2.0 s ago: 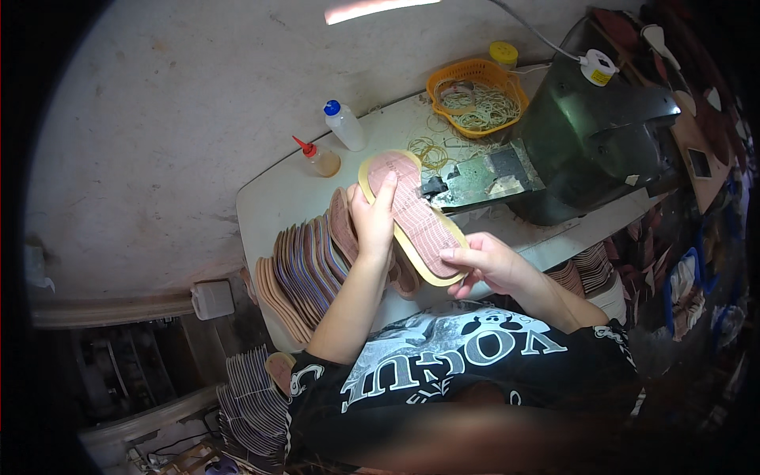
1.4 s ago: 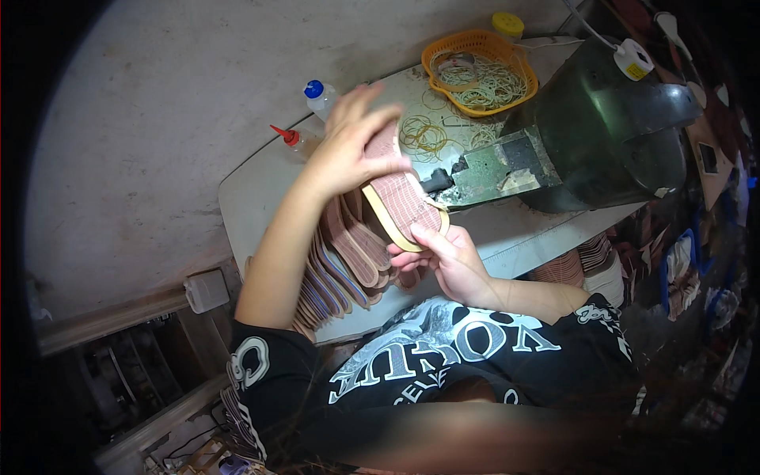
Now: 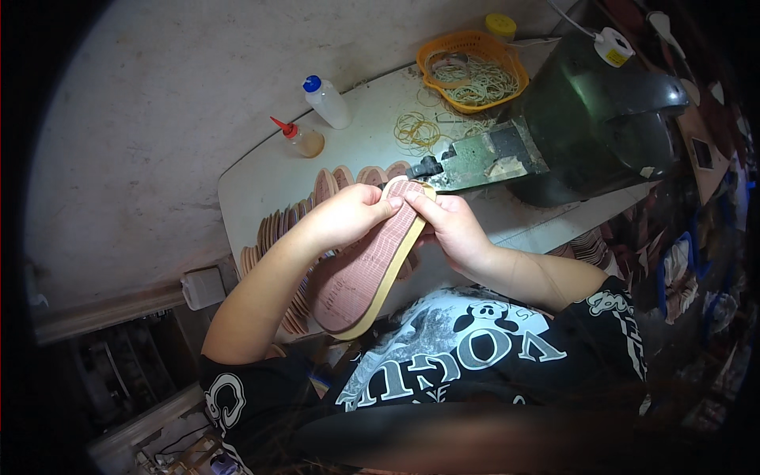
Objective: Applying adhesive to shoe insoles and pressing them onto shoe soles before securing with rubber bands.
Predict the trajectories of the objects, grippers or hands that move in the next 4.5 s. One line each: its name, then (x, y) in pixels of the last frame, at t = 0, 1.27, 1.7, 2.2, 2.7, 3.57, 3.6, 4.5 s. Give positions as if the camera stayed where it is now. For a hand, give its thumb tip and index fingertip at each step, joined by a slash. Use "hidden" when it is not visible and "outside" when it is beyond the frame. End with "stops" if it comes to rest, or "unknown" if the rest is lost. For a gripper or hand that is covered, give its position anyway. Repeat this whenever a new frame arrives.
pink insole with tan edging: (370, 255) (390, 334) (390, 311) (350, 224) (357, 223) (416, 231) (416, 225) (393, 195)
left hand: (398, 202)/(390, 222) (412, 288)/(409, 257) (421, 271)/(421, 243) (392, 200)/(384, 201) (405, 193)/(391, 198) (400, 163)/(383, 190) (397, 161)/(380, 187) (395, 178)/(349, 137)
right hand: (415, 191)/(398, 208) (431, 266)/(429, 257) (430, 271)/(415, 258) (382, 212)/(366, 210) (392, 206)/(376, 203) (430, 270)/(420, 265) (427, 264)/(418, 260) (412, 231)/(402, 231)

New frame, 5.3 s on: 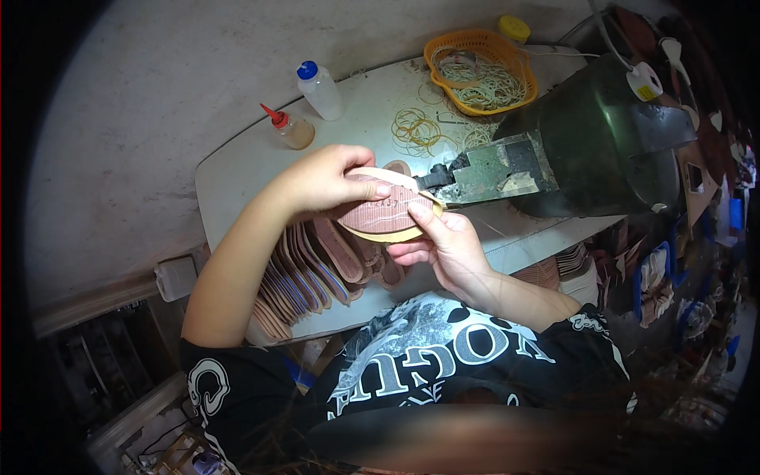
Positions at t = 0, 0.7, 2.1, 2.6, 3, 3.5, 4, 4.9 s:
pink insole with tan edging: (368, 207) (357, 249) (408, 213) (339, 250) stops
pink insole with tan edging: hidden hidden hidden (317, 251) (312, 258) (329, 286) (364, 314) (402, 232)
left hand: (386, 198)/(367, 187) (379, 196)/(361, 203) (384, 159)/(374, 171) (346, 289)/(324, 288) (343, 300)/(338, 309) (406, 344)/(398, 347) (332, 318)/(323, 282) (402, 229)/(375, 205)
right hand: (419, 205)/(397, 214) (406, 196)/(390, 197) (436, 244)/(430, 263) (373, 263)/(382, 277) (405, 263)/(405, 261) (369, 324)/(358, 304) (411, 352)/(391, 325) (424, 247)/(427, 256)

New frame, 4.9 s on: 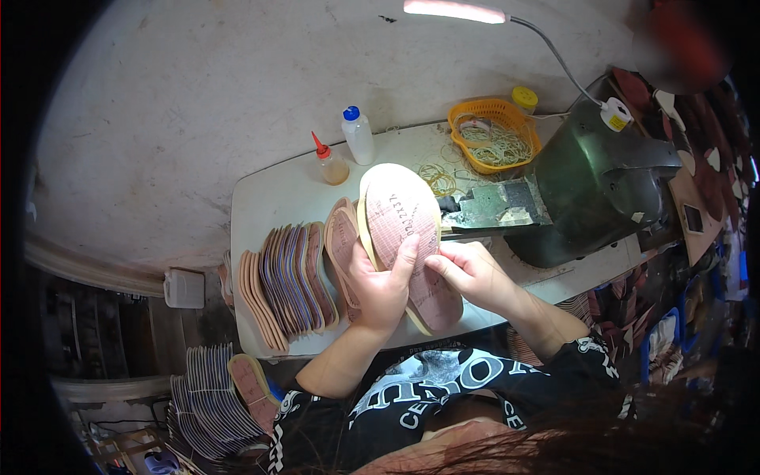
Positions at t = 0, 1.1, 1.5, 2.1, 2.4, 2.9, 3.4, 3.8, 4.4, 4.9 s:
pink insole with tan edging: (411, 247) (411, 225) (405, 210) (390, 225) (382, 231) (383, 278) (393, 282) (381, 269) (390, 280) (404, 299)
left hand: (411, 238)/(392, 217) (386, 175)/(380, 183) (409, 224)/(420, 192) (412, 221)/(394, 208) (411, 220)/(389, 218) (415, 230)/(397, 250) (413, 238)/(414, 257) (409, 228)/(408, 244) (393, 270)/(398, 246) (399, 306)/(394, 269)
right hand: (428, 261)/(431, 274) (432, 263)/(410, 271) (424, 235)/(401, 240) (431, 231)/(404, 237) (435, 225)/(408, 236) (432, 227)/(418, 240) (427, 241)/(414, 254) (425, 236)/(410, 245) (402, 294)/(406, 290) (436, 282)/(439, 274)

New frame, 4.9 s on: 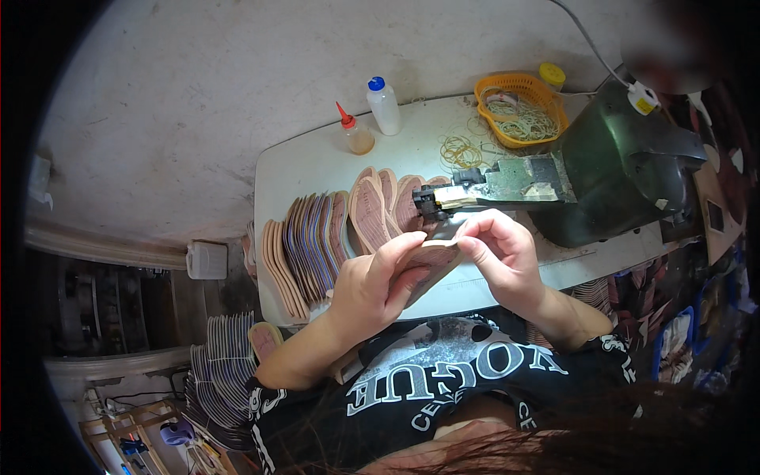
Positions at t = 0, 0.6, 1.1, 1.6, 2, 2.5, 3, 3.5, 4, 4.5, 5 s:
pink insole with tan edging: (427, 267) (431, 290) (398, 202) (401, 218) (409, 235) (449, 228) (438, 195) (432, 196) (421, 195) (407, 208) (439, 239)
left hand: (422, 274)/(418, 236) (435, 270)/(444, 234) (435, 194)/(420, 189) (442, 200)/(417, 200) (448, 202)/(422, 214) (447, 182)/(425, 202) (452, 198)/(444, 177) (437, 185)/(442, 136) (435, 188)/(422, 176) (428, 191)/(403, 196) (450, 202)/(426, 231)
right hand: (460, 251)/(463, 243) (468, 260)/(465, 237) (431, 208)/(413, 206) (442, 218)/(420, 226) (452, 221)/(436, 234) (451, 270)/(441, 267) (449, 230)/(438, 230) (437, 232)/(425, 235) (445, 211)/(426, 212) (452, 200)/(431, 208) (448, 237)/(442, 221)

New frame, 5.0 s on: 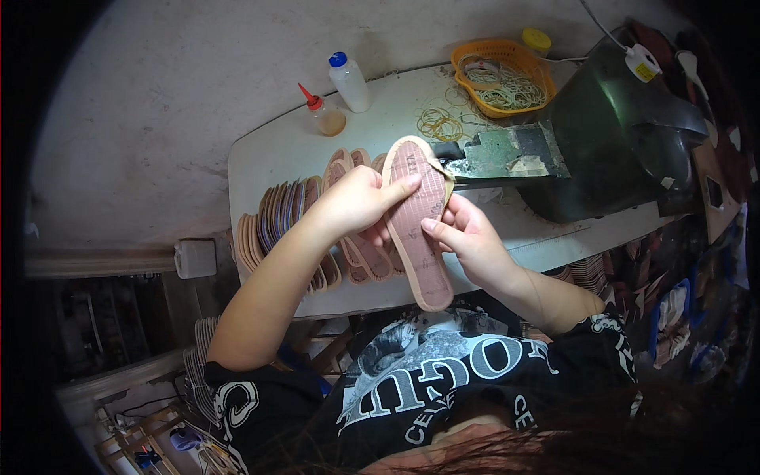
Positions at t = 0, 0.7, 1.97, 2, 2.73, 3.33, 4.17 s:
pink insole with tan edging: (416, 223) (420, 183) (374, 227) (375, 225) (394, 212) (421, 191) (304, 257)
left hand: (424, 182)/(402, 215) (411, 145)/(402, 164) (386, 230)/(381, 214) (387, 230)/(379, 213) (398, 201)/(377, 182) (407, 149)/(402, 150) (305, 283)/(277, 265)
right hand: (424, 221)/(417, 204) (452, 217)/(441, 234) (423, 231)/(420, 232) (425, 231)/(422, 232) (432, 229)/(432, 222) (449, 236)/(437, 236) (352, 247)/(373, 304)

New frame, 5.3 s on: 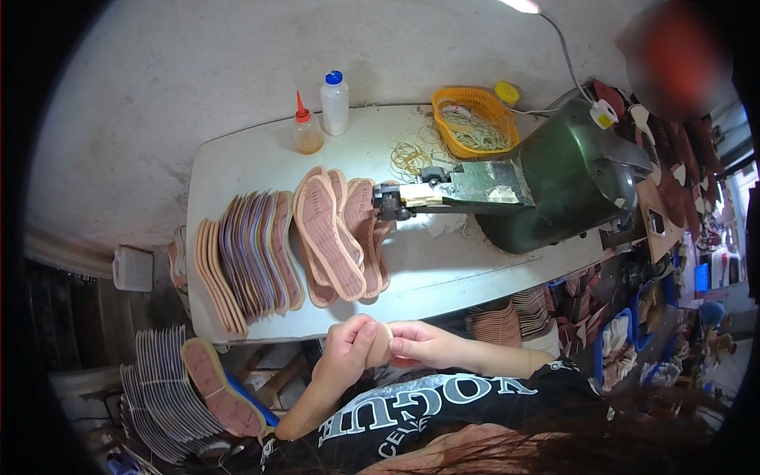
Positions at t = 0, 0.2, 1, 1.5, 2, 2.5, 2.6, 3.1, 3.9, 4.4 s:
pink insole with tan edging: (378, 344) (362, 338) (327, 302) (370, 319) (392, 334) (404, 337) (404, 337) (398, 334) (387, 338) (378, 329)
left hand: (371, 326)/(375, 336) (356, 323)/(363, 334) (326, 303)/(334, 313) (371, 324)/(366, 314) (398, 343)/(387, 328) (407, 348)/(396, 331) (407, 348)/(393, 331) (403, 335)/(390, 327) (384, 331)/(379, 333) (375, 322)/(373, 323)
right hand: (387, 341)/(378, 356) (367, 332)/(362, 348) (339, 300)/(340, 309) (392, 312)/(383, 311) (415, 328)/(404, 334) (428, 334)/(416, 340) (432, 333)/(420, 338) (430, 330)/(427, 313) (423, 334)/(412, 311) (412, 327)/(405, 307)

